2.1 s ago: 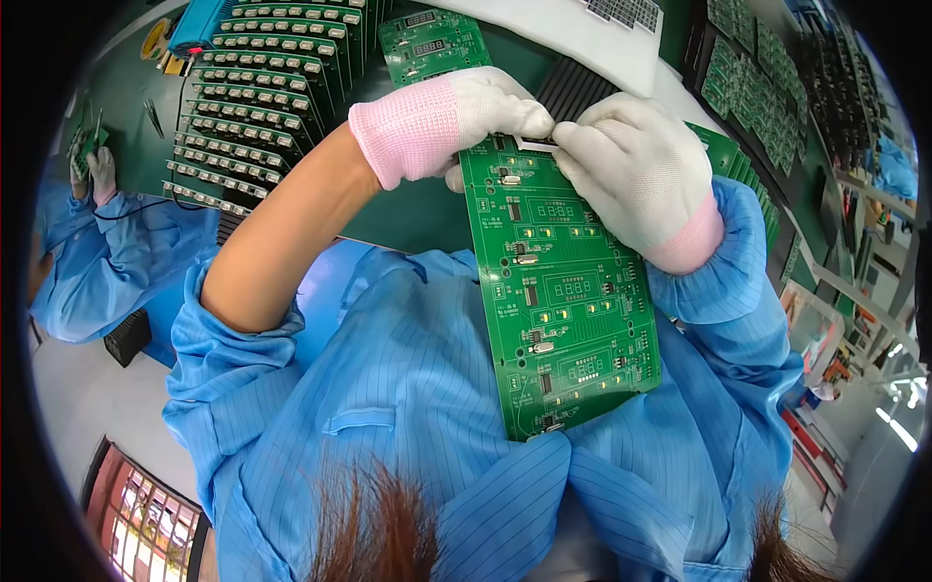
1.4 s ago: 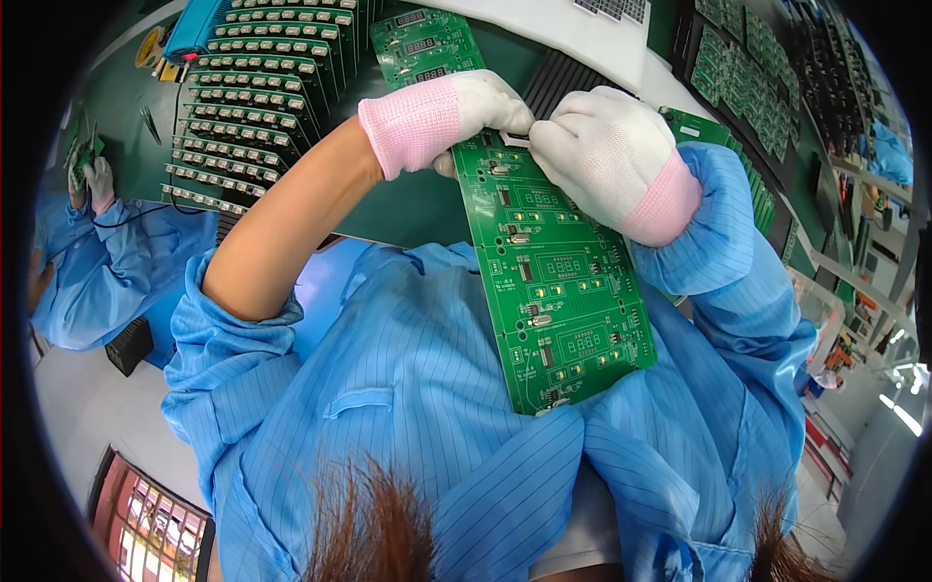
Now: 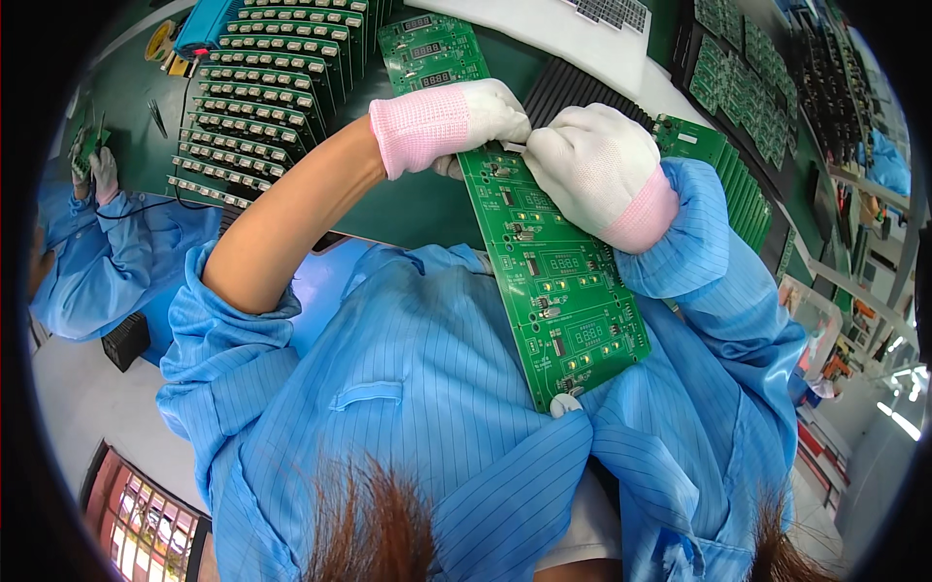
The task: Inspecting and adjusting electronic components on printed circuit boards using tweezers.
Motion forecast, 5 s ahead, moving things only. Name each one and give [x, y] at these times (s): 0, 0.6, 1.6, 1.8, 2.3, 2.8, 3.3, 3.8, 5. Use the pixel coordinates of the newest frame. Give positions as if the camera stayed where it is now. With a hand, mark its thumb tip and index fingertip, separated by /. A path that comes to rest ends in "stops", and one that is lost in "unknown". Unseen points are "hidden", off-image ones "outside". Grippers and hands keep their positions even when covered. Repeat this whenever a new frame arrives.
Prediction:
large green circuit board panel: [550, 255] [555, 251] [550, 256] [552, 252] [547, 218] [554, 190] [479, 22] [445, 40] [429, 70]
white seven-segment display module: [514, 145] [515, 142] [511, 147] [512, 143] [493, 106] [440, 101] [362, 123] [392, 177] [402, 199]
left hand: [523, 138]/[505, 159] [523, 133]/[510, 157] [512, 133]/[486, 155] [515, 132]/[489, 156] [496, 110]/[492, 138] [439, 96]/[466, 86] [374, 145]/[353, 85] [399, 194]/[383, 139] [427, 214]/[377, 163]
right hand: [538, 154]/[547, 148] [538, 144]/[546, 139] [542, 149]/[547, 143] [541, 144]/[549, 139] [598, 122]/[609, 78] [639, 151]/[609, 172] [535, 104]/[502, 69] [493, 56]/[468, 48] [507, 62]/[469, 60]

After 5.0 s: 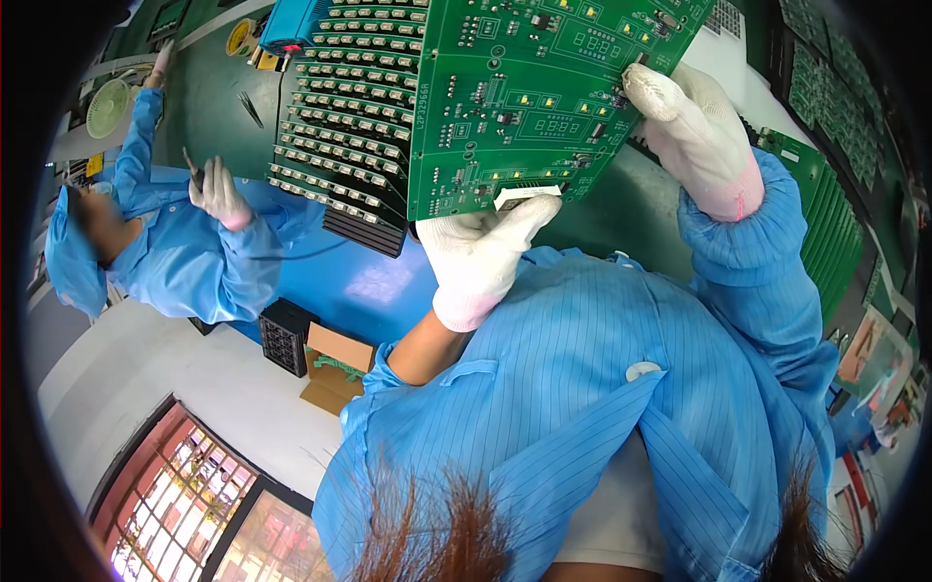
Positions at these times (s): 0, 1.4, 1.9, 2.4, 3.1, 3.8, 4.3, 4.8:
large green circuit board panel: [550, 76] [281, 361] [268, 368] [225, 320] [245, 237] [294, 210] [281, 216] [248, 232]
white seven-segment display module: [527, 195] [342, 386] [306, 385] [273, 352] [309, 344] [343, 338] [333, 340] [312, 342]
dark metal tweezers: [250, 108] [250, 108] [227, 134] [195, 177] [320, 387] [338, 354] [324, 357] [307, 359]
left hand: [549, 210]/[504, 159] [344, 386]/[324, 376] [307, 382]/[294, 382] [276, 353]/[265, 346] [330, 356]/[282, 319] [365, 351]/[316, 313] [360, 351]/[307, 317] [340, 356]/[288, 318]
right hand: [624, 74]/[585, 68] [235, 232]/[251, 202] [258, 120]/[260, 108] [198, 187]/[203, 177] [380, 420]/[370, 360] [384, 354]/[355, 331] [368, 349]/[327, 338] [351, 365]/[312, 345]

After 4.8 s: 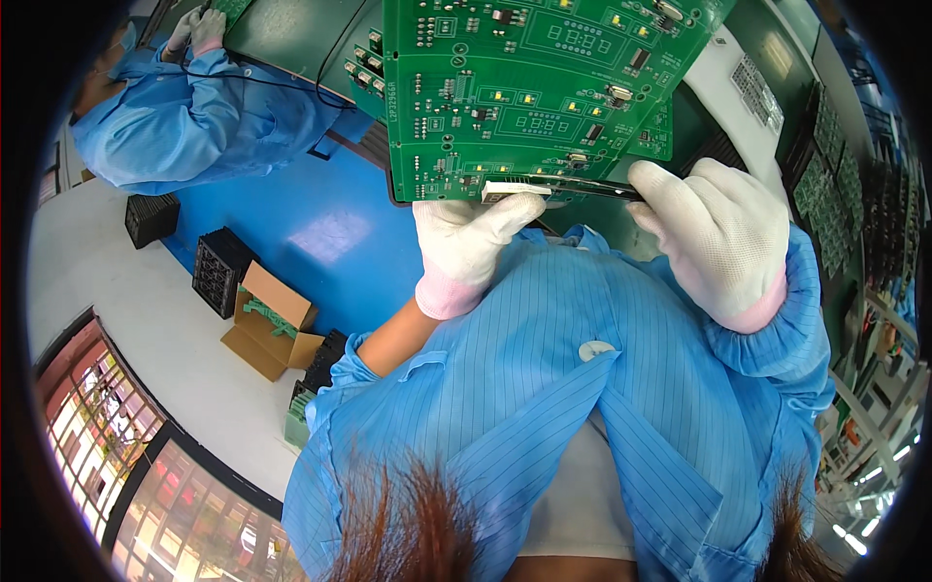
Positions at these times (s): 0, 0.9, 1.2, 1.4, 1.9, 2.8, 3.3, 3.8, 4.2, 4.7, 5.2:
large green circuit board panel: [542, 61] [600, 72] [601, 72] [606, 79] [588, 77] [552, 66] [570, 74] [573, 80] [576, 85] [570, 57] [566, 48]
white seven-segment display module: [515, 189] [535, 187] [538, 184] [541, 184] [530, 189] [516, 189] [523, 193] [529, 199] [534, 204] [537, 181] [536, 171]
dark metal tweezers: [585, 185] [589, 181] [595, 174] [590, 175] [581, 183] [604, 177] [592, 192] [601, 209] [601, 211] [626, 181] [623, 168]
left hand: [540, 212]/[504, 154] [555, 206]/[528, 156] [557, 204]/[531, 152] [561, 207]/[538, 157] [552, 208]/[523, 158] [534, 213]/[517, 166] [539, 212]/[518, 163] unknown
right hand: [644, 200]/[644, 169] [647, 192]/[647, 167] [655, 183]/[654, 156] [655, 174]/[651, 152] [650, 184]/[641, 160] [652, 199]/[651, 174] [655, 199]/[651, 175] [660, 214]/[654, 190] [653, 224]/[650, 203] [673, 206]/[675, 179] [672, 191]/[672, 163]

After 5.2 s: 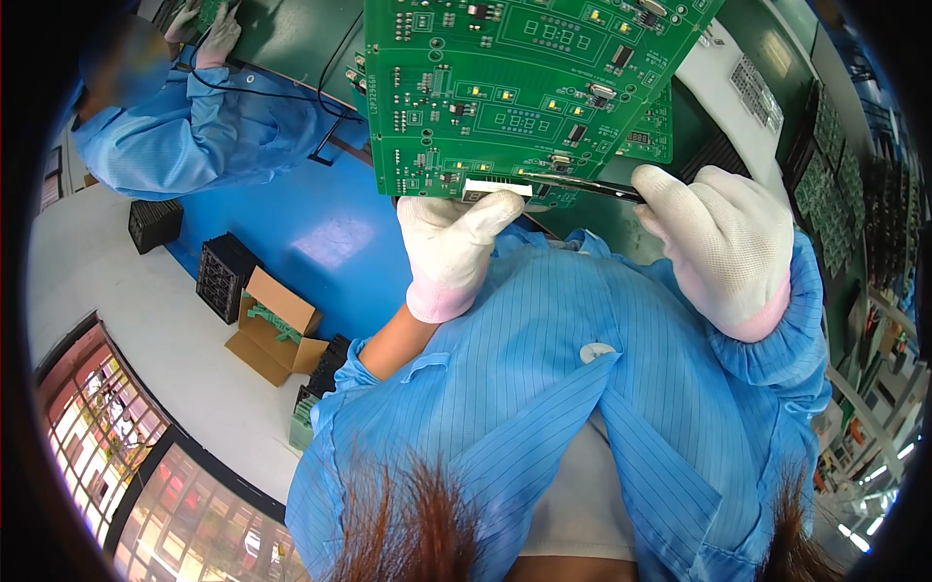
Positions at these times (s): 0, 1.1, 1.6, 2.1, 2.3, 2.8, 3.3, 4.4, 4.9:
large green circuit board panel: [524, 52] [516, 47] [512, 80] [479, 53] [486, 61] [509, 60] [514, 57] stops
white seven-segment display module: [497, 189] [487, 171] [482, 168] [475, 162] [475, 163] stops
dark metal tweezers: [585, 185] [610, 147] [627, 121] [561, 118] [562, 115] [568, 111] [561, 108] [560, 105] [664, 106]
left hand: [515, 209]/[489, 158] [511, 186]/[480, 143] [503, 170]/[475, 144] [489, 167]/[461, 136] [496, 168]/[461, 136] [505, 171]/[477, 139] [502, 170]/[478, 142] [502, 169]/[480, 144] [495, 171]/[485, 128]
right hand: [648, 205]/[645, 175] [623, 191]/[614, 160] [600, 162]/[565, 151] [508, 149]/[481, 158] [505, 148]/[485, 158] [520, 146]/[524, 173] [507, 150]/[489, 165] [503, 149]/[518, 167] [581, 147]/[576, 151]

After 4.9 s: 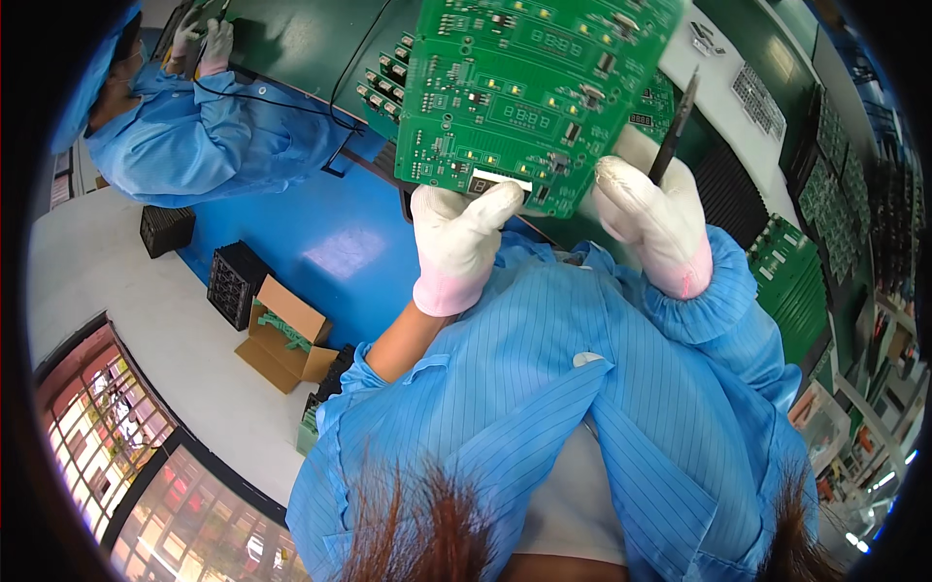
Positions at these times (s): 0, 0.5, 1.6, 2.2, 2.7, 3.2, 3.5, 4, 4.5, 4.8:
large green circuit board panel: [533, 73] [589, 100] [598, 261] [581, 261] [586, 275] stops
white seven-segment display module: [498, 185] [470, 122] [561, 165] [529, 173] [535, 185] [541, 189] [542, 194] [545, 185] stops
dark metal tweezers: [674, 128] hidden [625, 182] [564, 182] [567, 199] [573, 202] stops
left hand: [511, 192]/[501, 148] [452, 108]/[487, 85] [590, 152]/[549, 172] [549, 155]/[531, 181] [551, 172]/[559, 186] [557, 177]/[564, 188] [562, 176]/[527, 200] [562, 173]/[566, 190] stops
right hand: [594, 169]/[589, 172] [624, 264]/[622, 240] [669, 201]/[672, 182] [608, 191]/[616, 183] [611, 207]/[622, 201] [614, 215]/[622, 210] [618, 199]/[624, 189] [618, 207]/[627, 198] [620, 210]/[633, 207] [622, 212]/[630, 209]

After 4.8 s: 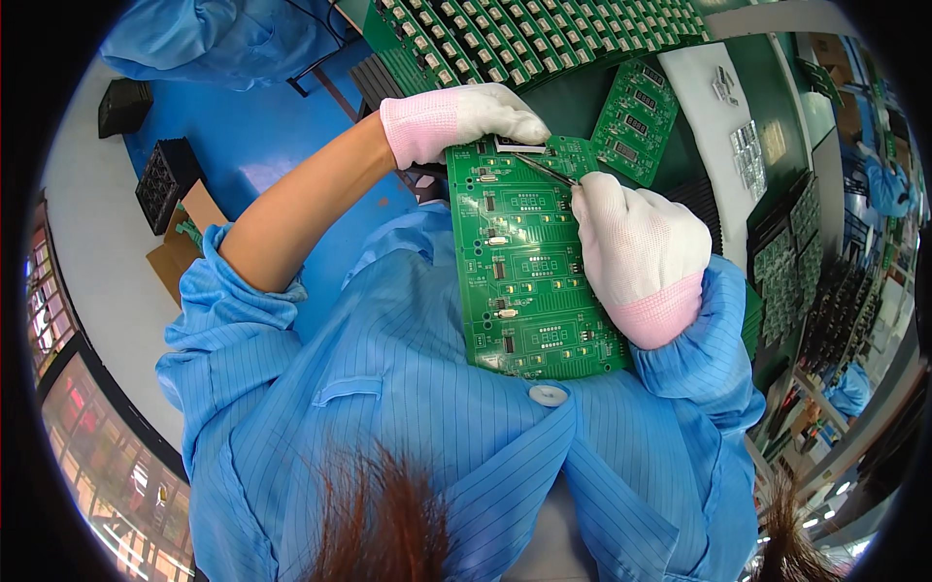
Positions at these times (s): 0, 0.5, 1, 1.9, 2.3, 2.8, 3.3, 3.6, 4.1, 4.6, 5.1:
large green circuit board panel: [539, 256] [529, 255] [531, 256] [528, 258] [530, 260] [531, 257] [528, 257] [527, 255] [529, 255] [497, 280] [496, 291]
white seven-segment display module: [520, 147] [513, 144] [516, 145] [516, 145] [519, 143] [516, 140] [513, 143] [511, 142] [515, 141] [481, 165] [484, 177]
dark metal tweezers: [550, 172] [544, 169] [544, 171] [544, 164] [550, 161] [580, 174] [564, 171] [555, 165] [564, 168] [517, 192] [526, 198]
left hand: [541, 139]/[537, 156] [540, 137]/[498, 152] [544, 139]/[508, 155] [546, 140]/[510, 161] [547, 138]/[547, 154] [545, 130]/[547, 142] [535, 134]/[538, 147] [531, 133]/[535, 148] [535, 135]/[539, 147] [496, 160]/[508, 165] [508, 178]/[517, 177]
right hand: [597, 203]/[607, 202] [590, 193]/[596, 195] [582, 200]/[598, 206] [590, 191]/[598, 188] [600, 187]/[605, 181] [622, 213]/[631, 204] [604, 200]/[611, 191] [598, 193]/[609, 194] [606, 200]/[611, 194] [561, 225]/[573, 223] [573, 223]/[574, 211]

